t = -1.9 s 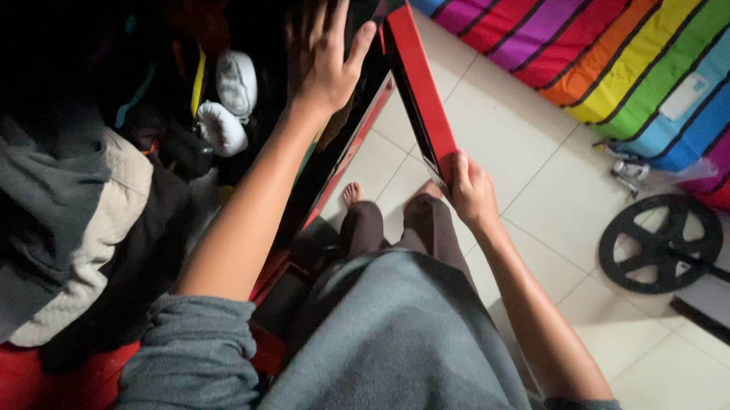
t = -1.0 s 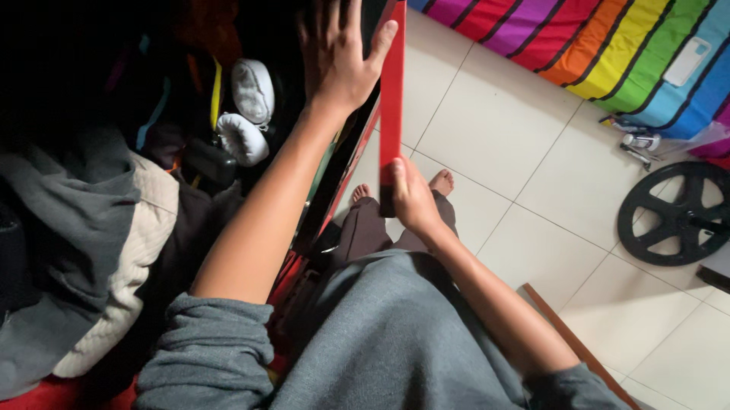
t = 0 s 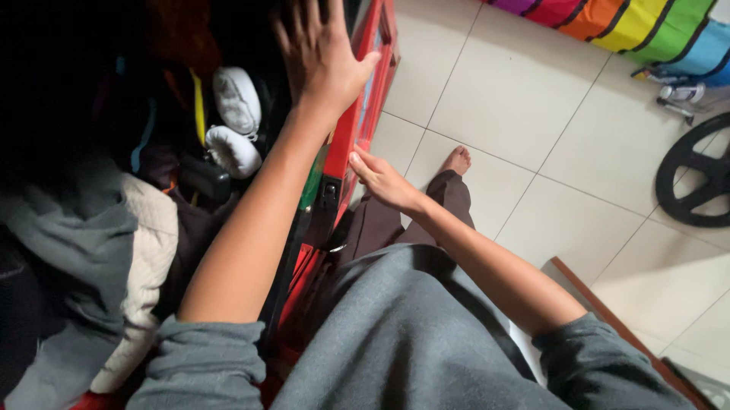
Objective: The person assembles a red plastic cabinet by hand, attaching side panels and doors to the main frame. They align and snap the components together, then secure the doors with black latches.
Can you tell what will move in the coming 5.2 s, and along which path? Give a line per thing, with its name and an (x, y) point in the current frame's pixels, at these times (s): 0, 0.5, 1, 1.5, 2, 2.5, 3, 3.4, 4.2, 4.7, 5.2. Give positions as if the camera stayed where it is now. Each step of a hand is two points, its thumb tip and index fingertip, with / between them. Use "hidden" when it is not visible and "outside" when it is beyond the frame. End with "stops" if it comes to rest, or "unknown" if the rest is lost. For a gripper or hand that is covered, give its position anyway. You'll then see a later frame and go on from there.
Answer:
red cabinet door with car picture: (363, 97) (368, 85) (358, 82) (365, 86) stops
red cabinet door with car picture: (302, 285) (302, 285) (302, 285) (302, 285) (302, 285) (302, 285) (302, 285) (350, 311) (352, 302) (351, 295) (337, 289)
left hand: (374, 49)/outside (372, 45)/outside (367, 49)/outside (371, 52)/outside (344, 185)/(320, 157) outside outside (383, 401)/outside (381, 378)/(378, 372) (376, 363)/(367, 357) (365, 340)/(357, 331)
right hand: (351, 157)/(340, 141) (352, 162)/(355, 140) (332, 157)/(341, 148) (349, 159)/(354, 141) (368, 242)/(351, 211) (385, 363)/(365, 363) outside outside/(392, 409) (423, 398)/(409, 388) (425, 375)/(410, 363) (420, 339)/(401, 331)

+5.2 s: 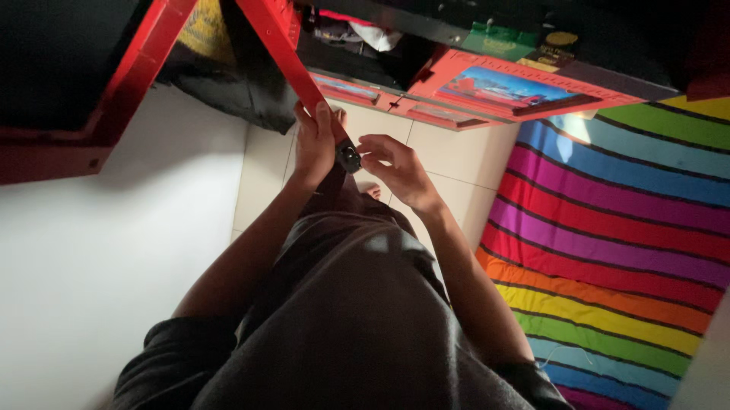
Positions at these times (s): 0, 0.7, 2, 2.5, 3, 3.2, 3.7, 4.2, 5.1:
red cabinet door with car picture: (294, 74) (320, 75) (331, 58) (322, 56) (332, 48) (287, 40) stops
red cabinet door with car picture: (57, 68) (57, 68) (57, 68) (57, 68) (57, 68) (57, 68) (57, 68) outside outside
left hand: (322, 104)/(309, 97) (353, 73)/(343, 73) outside/(399, 29) outside/(381, 5) outside/(381, 26) (318, 76)/(335, 77) (186, 164)/(192, 152) outside/(28, 162) (65, 189)/(110, 182)
right hand: (364, 163)/(360, 142) (406, 128)/(418, 101) (498, 18)/(431, 41) outside/(434, 7) (468, 21)/(432, 39) (438, 75)/(413, 59) (212, 153)/(183, 114) outside outside

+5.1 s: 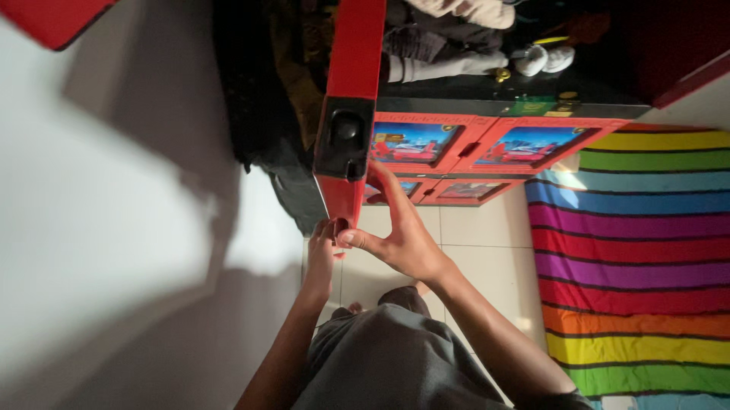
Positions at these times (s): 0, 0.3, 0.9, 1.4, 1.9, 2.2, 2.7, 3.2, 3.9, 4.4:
red cabinet door with car picture: (351, 108) (388, 97) (407, 97) (425, 89) (429, 78) (426, 73) (413, 62) (412, 57) (419, 32) (422, 26)
left hand: (330, 221)/(341, 221) (360, 217)/(372, 212) (397, 212)/(402, 205) (426, 206)/(427, 195) (447, 192)/(444, 180) (473, 165)/(451, 130) (487, 145)/(478, 97) (486, 146)/(480, 98) (495, 127)/(493, 78) (497, 126)/(488, 75)
right hand: (340, 244)/(368, 159) (379, 237)/(409, 159) (427, 202)/(434, 189) (480, 171)/(478, 183) (520, 143)/(522, 136) (529, 133)/(533, 115) (548, 101)/(548, 84) (564, 75)/(570, 53) (588, 28)/(581, 13) (577, 20)/outside

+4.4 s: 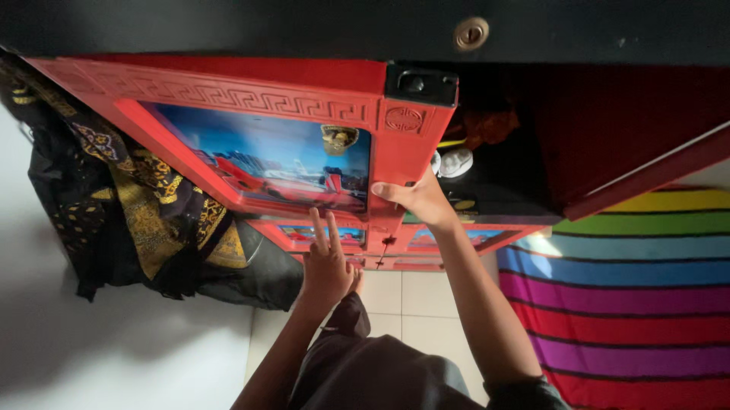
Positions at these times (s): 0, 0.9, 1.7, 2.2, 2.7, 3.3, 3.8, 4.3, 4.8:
red cabinet door with car picture: (268, 154) (270, 151) (270, 136) (364, 183) stops
red cabinet door with black panel: (659, 159) (659, 159) (659, 159) (659, 159) (658, 158) outside outside outside outside
left hand: (348, 264)/(325, 215) (345, 262)/(326, 214) (346, 252)/(332, 205) (442, 296)/(448, 252) (556, 274)/(574, 238) outside outside outside outside
right hand: (376, 186)/(382, 153) (378, 182)/(384, 163) (396, 172)/(408, 137) (532, 275)/(528, 259) (729, 158)/outside outside outside outside outside

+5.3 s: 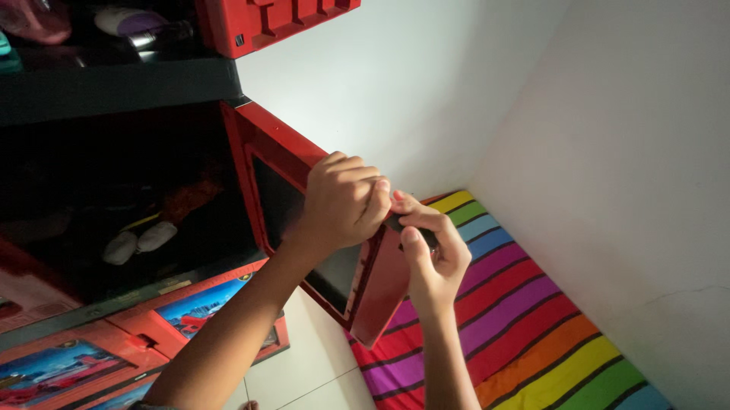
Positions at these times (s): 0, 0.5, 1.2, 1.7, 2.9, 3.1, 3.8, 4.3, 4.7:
red cabinet door with black panel: (319, 233) (303, 245) (238, 257) (267, 228) (321, 144) (311, 140) (299, 140) (305, 140) (315, 145)
left hand: (384, 179)/(366, 202) (357, 197)/(352, 214) (278, 221)/(275, 239) (333, 200)/(325, 210) (388, 41)/(375, 58) (373, 36)/(359, 51) (357, 29)/(340, 45) (370, 34)/(353, 50) (387, 43)/(367, 58)
right hand: (410, 227)/(404, 222) (373, 256)/(375, 243) (272, 288)/(289, 274) (356, 254)/(363, 242) (398, 44)/(385, 48) (378, 34)/(365, 42) (356, 31)/(349, 39) (374, 34)/(360, 40) (393, 41)/(377, 47)

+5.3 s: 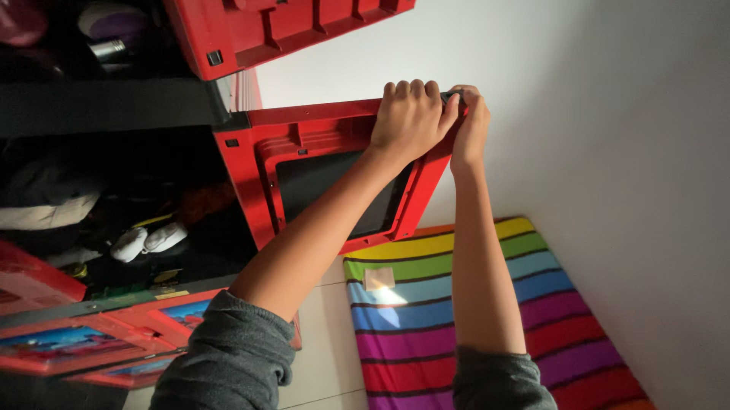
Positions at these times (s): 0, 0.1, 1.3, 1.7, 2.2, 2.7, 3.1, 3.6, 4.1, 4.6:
red cabinet door with black panel: (340, 188) (340, 189) (332, 222) (328, 235) (321, 258) (299, 291) (270, 341) (217, 397) outside outside
left hand: (455, 95)/(424, 105) (457, 100)/(426, 108) (473, 161)/(435, 163) (471, 186)/(432, 182) (461, 212)/(428, 207) (444, 254)/(413, 242) (418, 298)/(398, 281) (352, 342)/(342, 334) (281, 393)/(279, 379) (264, 404)/(276, 383)
right hand: (473, 94)/(451, 96) (475, 98)/(454, 99) (508, 163)/(487, 159) (509, 189)/(490, 180) (506, 225)/(488, 214) (501, 274)/(480, 259) (477, 341)/(461, 323) outside/(413, 397) outside outside

